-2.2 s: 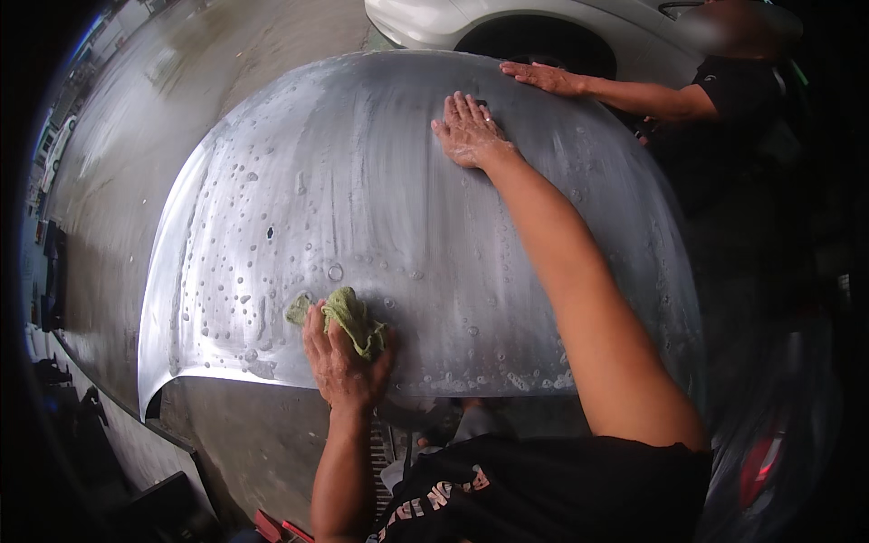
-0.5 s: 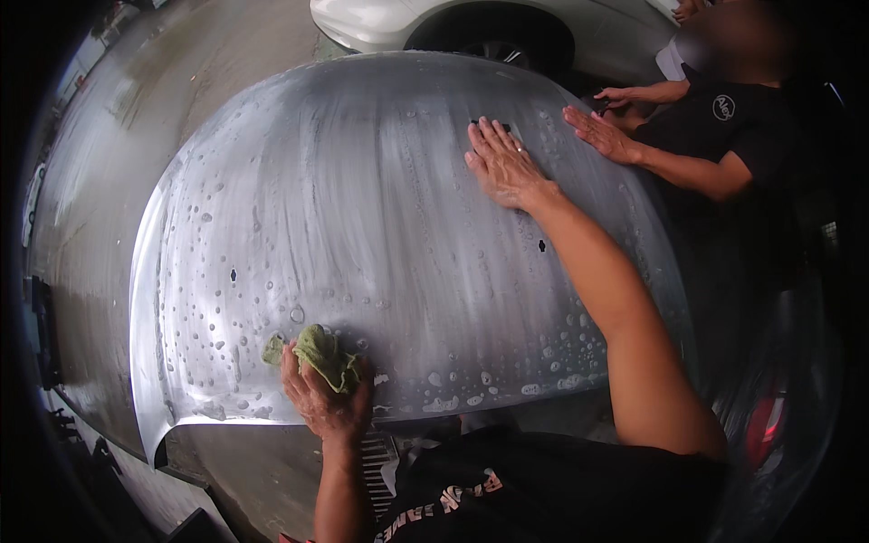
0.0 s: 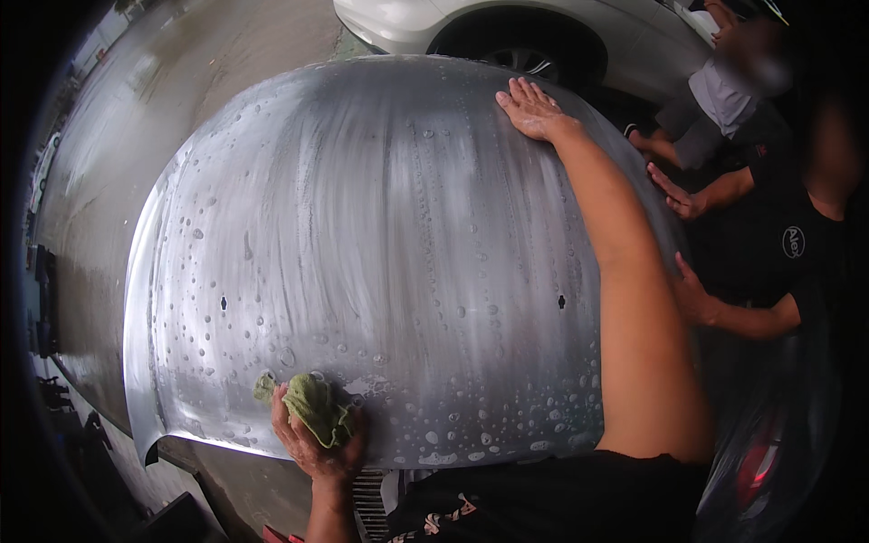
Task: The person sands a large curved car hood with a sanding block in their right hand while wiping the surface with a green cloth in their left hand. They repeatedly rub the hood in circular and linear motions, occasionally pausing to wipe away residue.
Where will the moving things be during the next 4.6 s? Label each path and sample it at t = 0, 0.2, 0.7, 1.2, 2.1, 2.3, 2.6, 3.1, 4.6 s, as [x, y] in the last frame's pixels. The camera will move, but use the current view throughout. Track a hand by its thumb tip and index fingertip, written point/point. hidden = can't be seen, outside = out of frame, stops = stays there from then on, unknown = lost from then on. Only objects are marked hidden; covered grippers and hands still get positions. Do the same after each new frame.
green cloth: [311, 405] [311, 397] [310, 408] [310, 392] [308, 393] [301, 391] [307, 389] [305, 382] [298, 374]
black sanding block: [528, 145] [535, 141] [552, 131] [615, 289] [617, 299] [598, 162] [596, 301] [567, 193] [507, 357]
left hand: [352, 411]/[302, 393] [345, 405]/[303, 382] [345, 412]/[301, 391] [347, 397]/[304, 376] [342, 398]/[303, 377] [336, 397]/[298, 375] [339, 392]/[300, 371] [337, 389]/[295, 365] [326, 387]/[293, 363]
right hand: [497, 94]/[513, 80] [504, 120]/[519, 101] [531, 141]/[541, 119] [595, 335]/[603, 285] [590, 344]/[607, 295] [569, 166]/[579, 142] [577, 345]/[583, 300] [531, 217]/[542, 178] [495, 404]/[489, 358]

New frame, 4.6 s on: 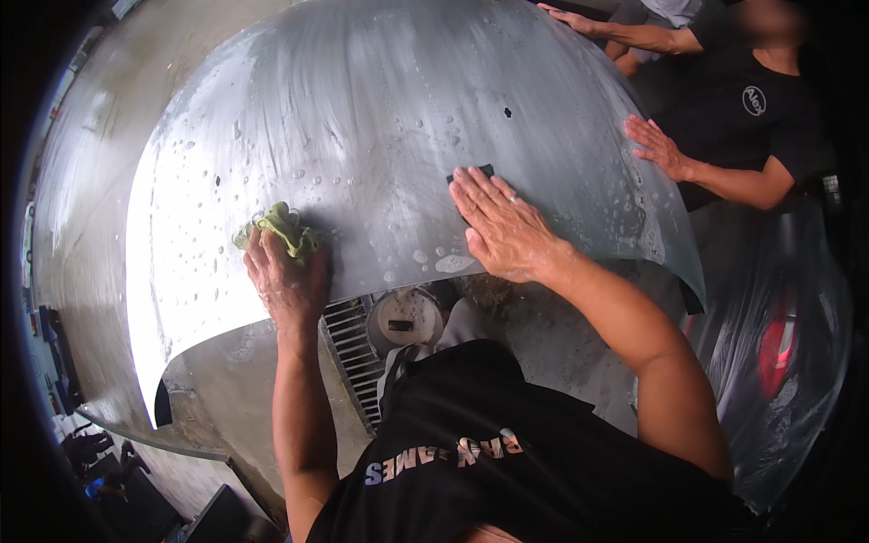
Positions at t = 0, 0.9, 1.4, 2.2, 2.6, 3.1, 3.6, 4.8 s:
black sanding block: [472, 178] [496, 195] [487, 178] [489, 212] [482, 205] [478, 209] [482, 194] [416, 208]
left hand: [308, 243]/[276, 218] [322, 247]/[275, 223] [320, 250]/[275, 225] [323, 242]/[278, 220] [324, 243]/[278, 221] [323, 247]/[274, 225] [324, 247]/[270, 224] [323, 255]/[277, 230]
right hand: [473, 231]/[457, 183] [497, 241]/[488, 193] [486, 229]/[478, 180] [492, 253]/[480, 213] [479, 252]/[475, 202] [480, 259]/[472, 209] [485, 248]/[481, 200] [417, 260]/[405, 211]

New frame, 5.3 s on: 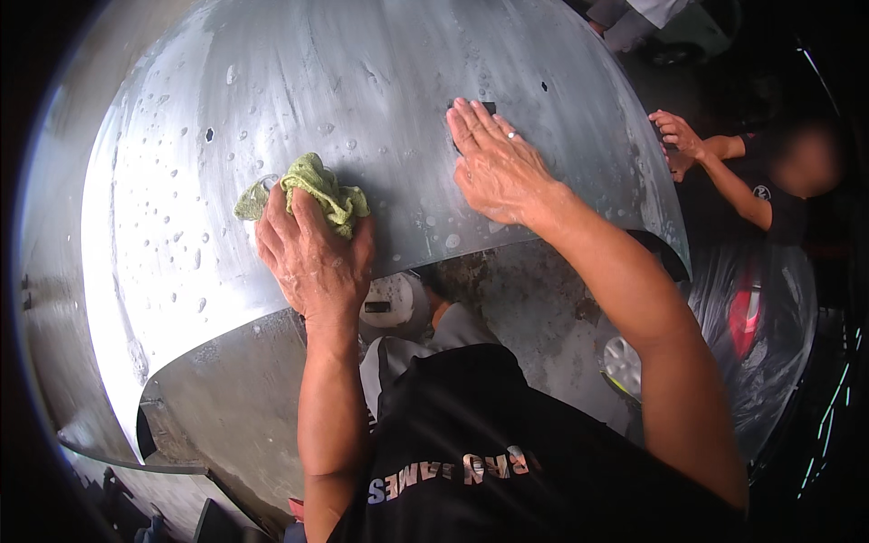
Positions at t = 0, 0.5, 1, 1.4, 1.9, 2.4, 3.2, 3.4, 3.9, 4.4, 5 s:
green cloth: [312, 191] [307, 195] [307, 189] [319, 222] [323, 184] [508, 66] [199, 248] [205, 240] [214, 251] [214, 258] [217, 275]
black sanding block: [466, 154] [473, 136] [451, 154] [392, 21] [441, 175] [416, 133] [380, 73] outside [331, 151] outside outside
left hand: [361, 219]/[302, 184] [354, 220]/[296, 187] [354, 215]/[300, 184] [353, 236]/[313, 214] [357, 212]/[339, 173] [496, 94]/[483, 73] [221, 251]/[178, 232] [230, 245]/[190, 222] [248, 257]/[198, 233] [250, 262]/[195, 241] [254, 275]/[199, 261]

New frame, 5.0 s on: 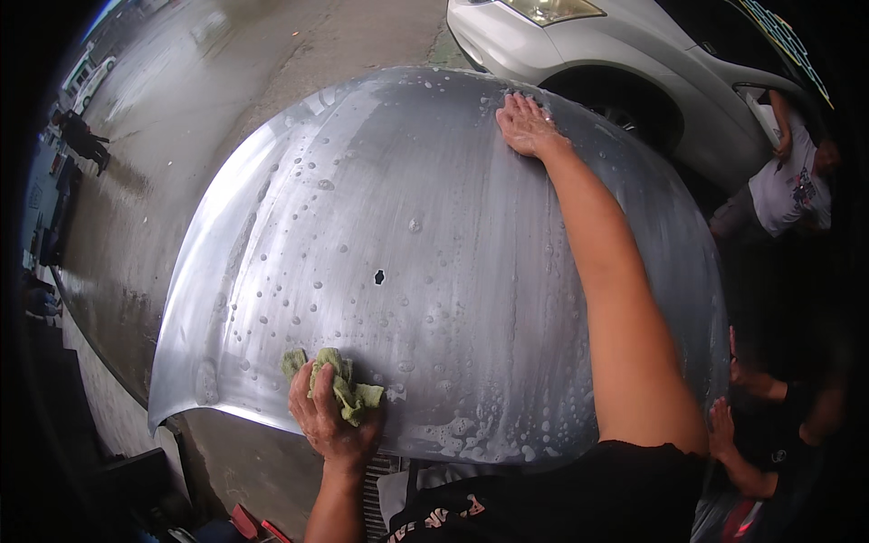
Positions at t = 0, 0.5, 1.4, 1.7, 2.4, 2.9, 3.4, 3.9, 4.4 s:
green cloth: [338, 383] [346, 370] [338, 375] [323, 373] [319, 374] [322, 373] [313, 375] [329, 370] [322, 367]
black sanding block: [524, 103] [557, 337] [627, 328] [624, 137] [660, 288] [666, 326] [636, 157] [683, 365] [661, 227]
left hand: [370, 396]/[328, 367] [376, 384]/[336, 351] [362, 382]/[327, 356] [344, 377]/[308, 354] [338, 373]/[300, 351] [336, 376]/[310, 352] [330, 374]/[297, 351] [341, 367]/[309, 347] [337, 362]/[303, 343]
right hand: [499, 111]/[510, 96] [536, 379]/[541, 327] [601, 372]/[613, 326] [602, 130]/[610, 123] [633, 315]/[645, 281] [642, 362]/[655, 325] [608, 152]/[618, 142] [655, 394]/[673, 362] [641, 235]/[650, 216]

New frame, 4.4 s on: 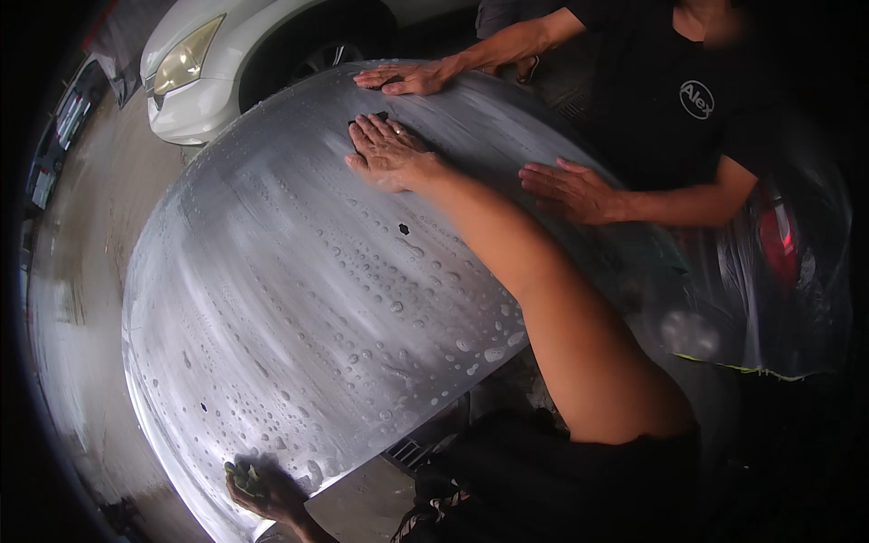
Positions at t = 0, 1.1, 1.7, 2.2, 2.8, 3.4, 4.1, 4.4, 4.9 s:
green cloth: [248, 476] [238, 462] [276, 531] outside outside [218, 503] [219, 507] [219, 506] [234, 512]
black sanding block: [371, 124] [613, 240] [324, 418] [292, 438] [233, 507] [231, 473] [233, 419] [241, 420] [199, 341]
left hand: [251, 467]/[228, 472] [253, 452]/[224, 454] [283, 523]/[262, 523] outside outside [227, 498]/[207, 502] [226, 502]/[207, 503] [227, 505]/[208, 503] [251, 513]/[223, 507]
right hand: [350, 157]/[356, 125] [594, 262]/[605, 232] [371, 463]/[323, 438] [344, 454]/[296, 460] [269, 526]/[243, 512] unknown

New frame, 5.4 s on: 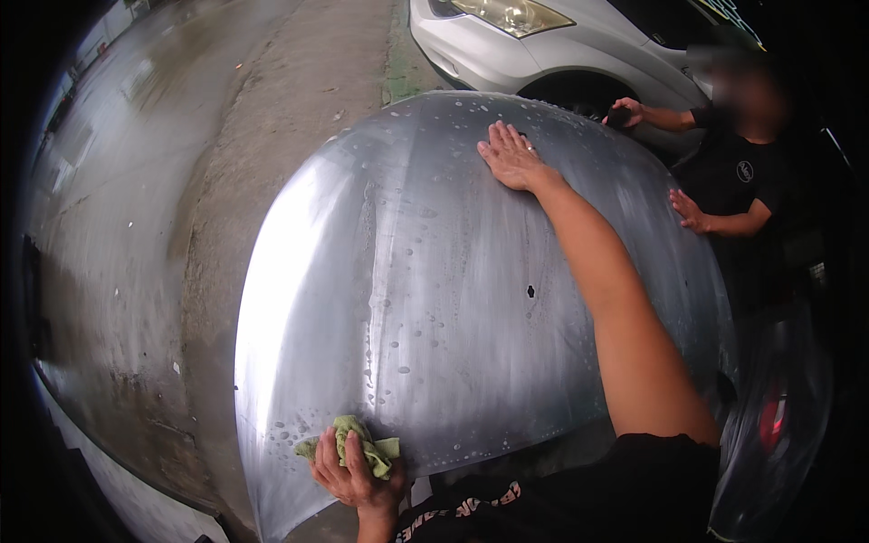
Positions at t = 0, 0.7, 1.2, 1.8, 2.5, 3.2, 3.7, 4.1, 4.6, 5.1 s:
black sanding block: [509, 134] [450, 125] [378, 264] [424, 310] [473, 293] [538, 227] [538, 173] [534, 156] [536, 171] [531, 153]
left hand: [388, 451]/[349, 431] [403, 457]/[362, 437] [407, 455]/[361, 436] [399, 453]/[355, 436] [397, 451]/[349, 434] [390, 453]/[346, 437] stops
right hand: [477, 155]/[491, 133] [417, 149]/[431, 126] [368, 318]/[362, 266] [418, 350]/[407, 291] [460, 340]/[456, 284] [523, 251]/[521, 214] [541, 188]/[530, 165] [535, 177]/[527, 153] [539, 187]/[529, 163] [528, 171]/[523, 148]

